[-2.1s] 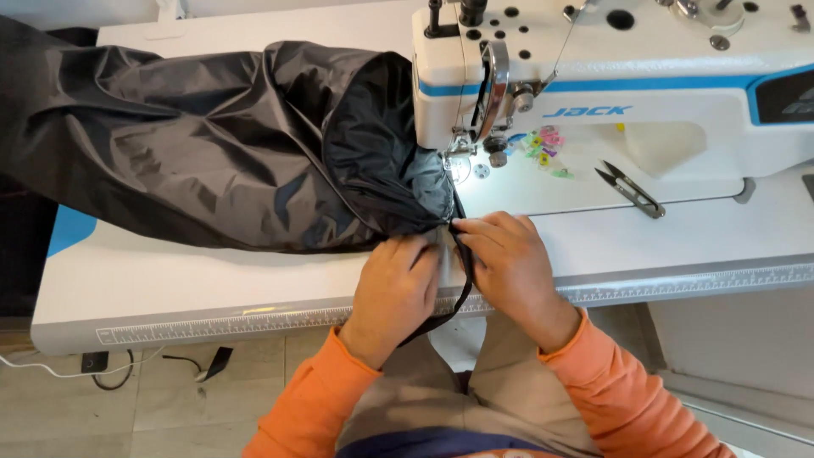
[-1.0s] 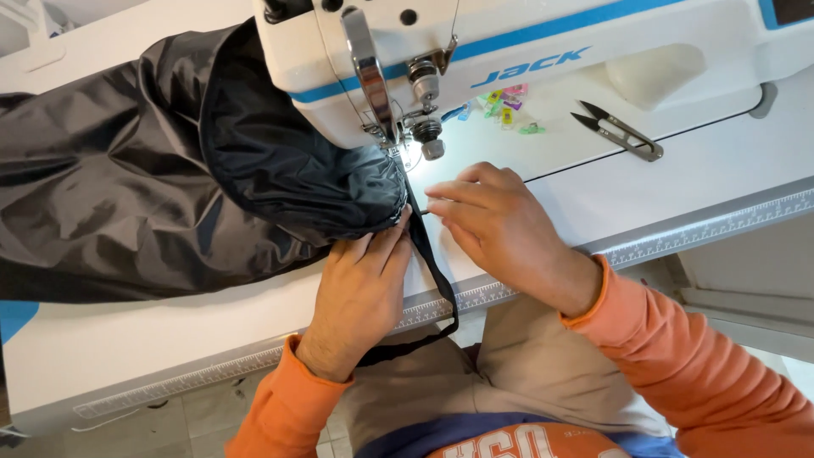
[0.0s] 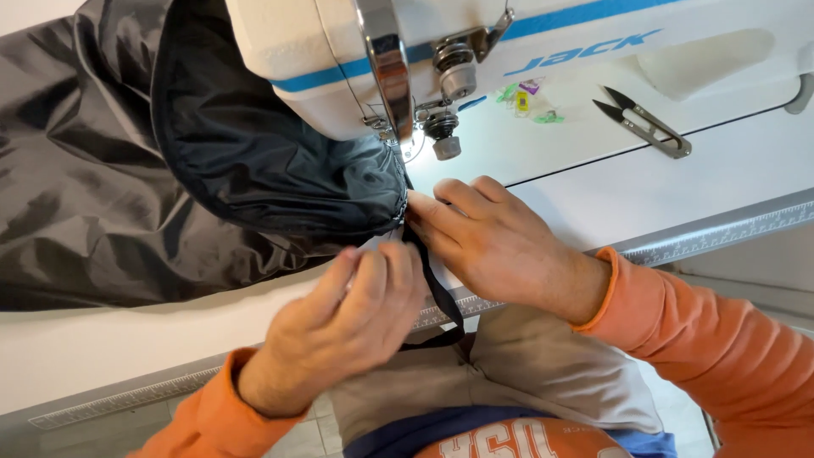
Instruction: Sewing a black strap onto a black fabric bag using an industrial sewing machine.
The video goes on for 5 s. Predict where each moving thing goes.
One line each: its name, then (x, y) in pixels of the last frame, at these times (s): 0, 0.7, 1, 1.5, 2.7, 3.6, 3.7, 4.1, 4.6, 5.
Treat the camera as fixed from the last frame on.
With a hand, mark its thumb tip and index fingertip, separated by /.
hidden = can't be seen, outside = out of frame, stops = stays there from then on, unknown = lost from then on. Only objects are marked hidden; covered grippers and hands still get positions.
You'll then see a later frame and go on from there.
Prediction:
black fabric bag: (146, 165) (160, 164) (161, 164) (161, 160) (158, 168) (169, 200) (168, 197) (157, 190) (170, 182) (171, 184)
black strap: (445, 302) (445, 300) (445, 300) (445, 303) (435, 301) (441, 287) (442, 286) (432, 286) stops
left hand: (408, 273)/(402, 243) (376, 208)/(371, 216) (376, 208)/(369, 215) (382, 210)/(372, 213) (365, 214)/(371, 226) (374, 212)/(379, 214) (373, 212)/(377, 211) (357, 199)/(356, 208) (363, 203)/(360, 199) (374, 215)/(370, 213)
right hand: (434, 231)/(414, 216) (430, 235)/(411, 217) (427, 237)/(410, 219) (424, 237)/(421, 233) (438, 212)/(401, 197) (435, 192)/(395, 179) (437, 189)/(398, 181) (444, 190)/(401, 181) (438, 190)/(406, 187) (429, 188)/(407, 185)

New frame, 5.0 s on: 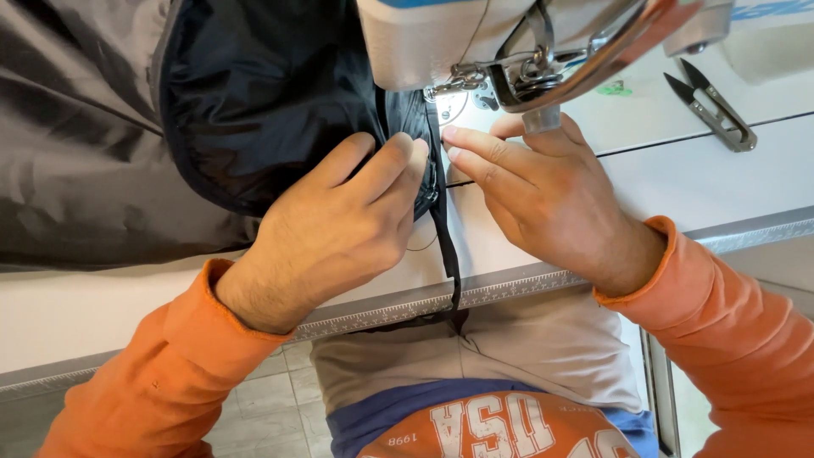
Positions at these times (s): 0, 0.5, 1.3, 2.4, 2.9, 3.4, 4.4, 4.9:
black fabric bag: (153, 127) (160, 124) (160, 133) outside outside (105, 212) (130, 159) (127, 148)
black strap: (450, 263) (452, 264) (446, 262) (408, 310) (408, 310) (408, 310) (462, 277) (452, 274)
left hand: (418, 190)/(407, 185) (417, 191)/(407, 195) (413, 173)/(409, 185) unknown
right hand: (478, 160)/(453, 155) (470, 176)/(449, 170) (484, 153)/(447, 144) (306, 247)/(327, 210) (410, 258)/(412, 241) (448, 283)/(447, 273) (498, 205)/(482, 210) (497, 192)/(480, 197)

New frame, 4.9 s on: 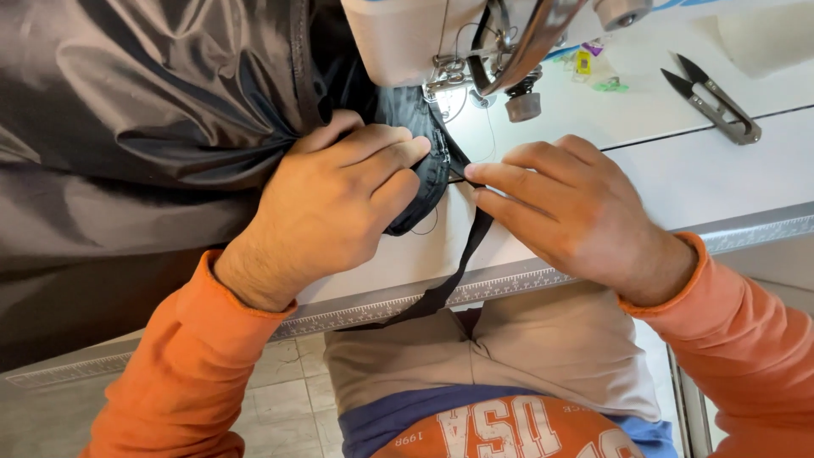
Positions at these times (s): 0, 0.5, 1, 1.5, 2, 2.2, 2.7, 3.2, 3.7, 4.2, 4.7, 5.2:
black fabric bag: (153, 146) (173, 139) (169, 144) (178, 146) (181, 147) (180, 154) (160, 160) (188, 148) (206, 145) (216, 141) (190, 149) (195, 145)
black strap: (458, 274) (461, 270) (463, 268) (475, 269) (472, 271) (473, 270) (476, 266) (478, 270) (472, 279) (452, 280) (460, 272) (459, 268)
left hand: (396, 178)/(402, 177) (370, 167)/(390, 173) (360, 174)/(384, 177) (363, 177)/(385, 179) (366, 176)/(385, 179) (368, 173)/(383, 179) (372, 170)/(386, 174) (395, 179)/(391, 192) (404, 173)/(393, 199) (422, 184)/(400, 201) (416, 190)/(401, 204) (416, 191)/(397, 205)
right hand: (493, 186)/(478, 192) (489, 175)/(495, 195) (470, 162)/(480, 176) (507, 149)/(476, 171) (475, 170)/(464, 182) (469, 156)/(465, 176) (453, 152)/(474, 171) (464, 174)/(460, 176) (451, 188)/(459, 196) (456, 205)/(461, 214) (477, 181)/(464, 182) (472, 147)/(444, 150)

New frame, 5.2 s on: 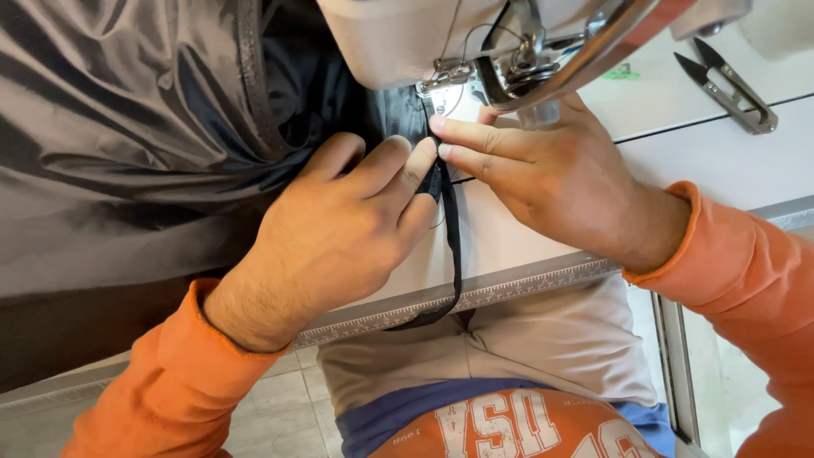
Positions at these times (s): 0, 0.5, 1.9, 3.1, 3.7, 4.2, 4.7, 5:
black fabric bag: (153, 159) (156, 154) (192, 181) (193, 192) (101, 349) (101, 349) (127, 251) (144, 211)
black strap: (457, 267) (455, 264) (435, 272) (451, 275) (472, 348) (606, 415) (596, 398) (579, 361)
left hand: (413, 199)/(392, 213) (416, 196)/(391, 216) (402, 173)/(393, 197) (405, 171)/(391, 198) (491, 446)/(494, 413) unknown
right hand: (473, 144)/(441, 148) (475, 143)/(434, 143) (485, 145)/(434, 133) (473, 183)/(470, 195) (466, 233)/(461, 225) (517, 215)/(493, 222) (487, 228)/(491, 221) (504, 186)/(475, 186)

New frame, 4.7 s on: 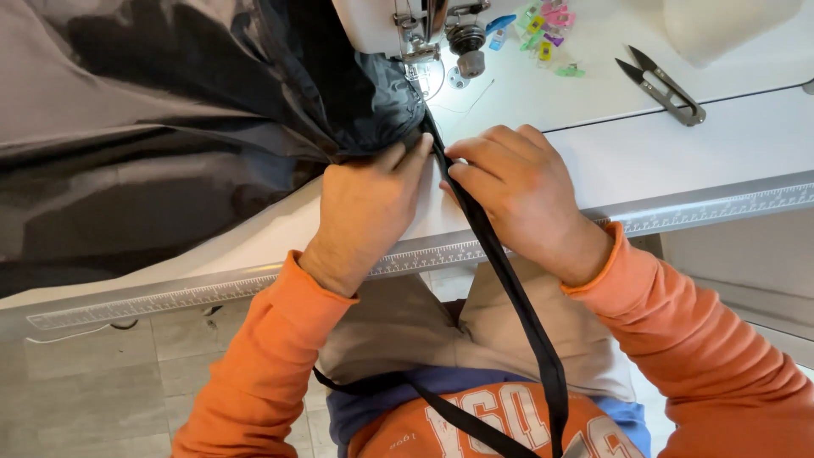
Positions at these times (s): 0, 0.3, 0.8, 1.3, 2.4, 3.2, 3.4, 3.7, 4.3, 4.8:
black fabric bag: (184, 127) (199, 102) (224, 71) (248, 75) (243, 78) (220, 75) (213, 78) (219, 78) (207, 80) (185, 88)
black strap: (528, 318) (513, 283) (500, 267) (496, 247) (499, 252) (498, 253) (495, 256) (484, 276) (494, 272) (515, 235)
left hand: (413, 163)/(430, 145) (412, 159)/(421, 136) (394, 97)/(387, 112) (397, 119)/(386, 137) (394, 114)/(383, 135) (395, 133)/(391, 131) (381, 136)/(395, 123) (379, 130)/(397, 103) (375, 126)/(382, 140) (382, 121)/(387, 153)
right hand: (444, 173)/(449, 171) (461, 145)/(438, 143) (452, 124)/(461, 147) (444, 133)/(451, 148) (430, 139)/(435, 148) (433, 121)/(433, 133) (442, 122)/(420, 128) (446, 122)/(413, 125) (453, 128)/(408, 119) (449, 119)/(408, 109)

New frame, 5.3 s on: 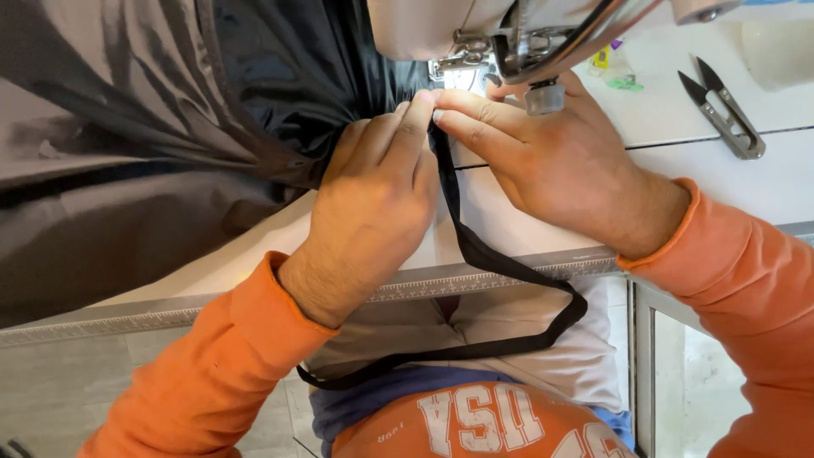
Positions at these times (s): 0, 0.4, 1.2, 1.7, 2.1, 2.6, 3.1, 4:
black fabric bag: (165, 134) (173, 101) (179, 107) (192, 104) (185, 113) (191, 130) (180, 135) (187, 124)
black strap: (560, 285) (557, 283) (546, 275) (543, 283) (537, 280) (530, 275) (535, 278) (527, 269)
left hand: (417, 146)/(415, 161) (413, 149)/(400, 146) (419, 152)/(410, 142) (421, 147)/(411, 143) (420, 138)/(409, 148) (426, 126)/(423, 124) (423, 125)/(418, 128) (415, 123)/(412, 145)
right hand: (492, 128)/(438, 111) (490, 130)/(446, 111) (486, 141)/(450, 132) (484, 145)/(441, 128) (487, 143)/(443, 122) (483, 136)/(439, 107) (493, 135)/(445, 107) (520, 152)/(516, 104)

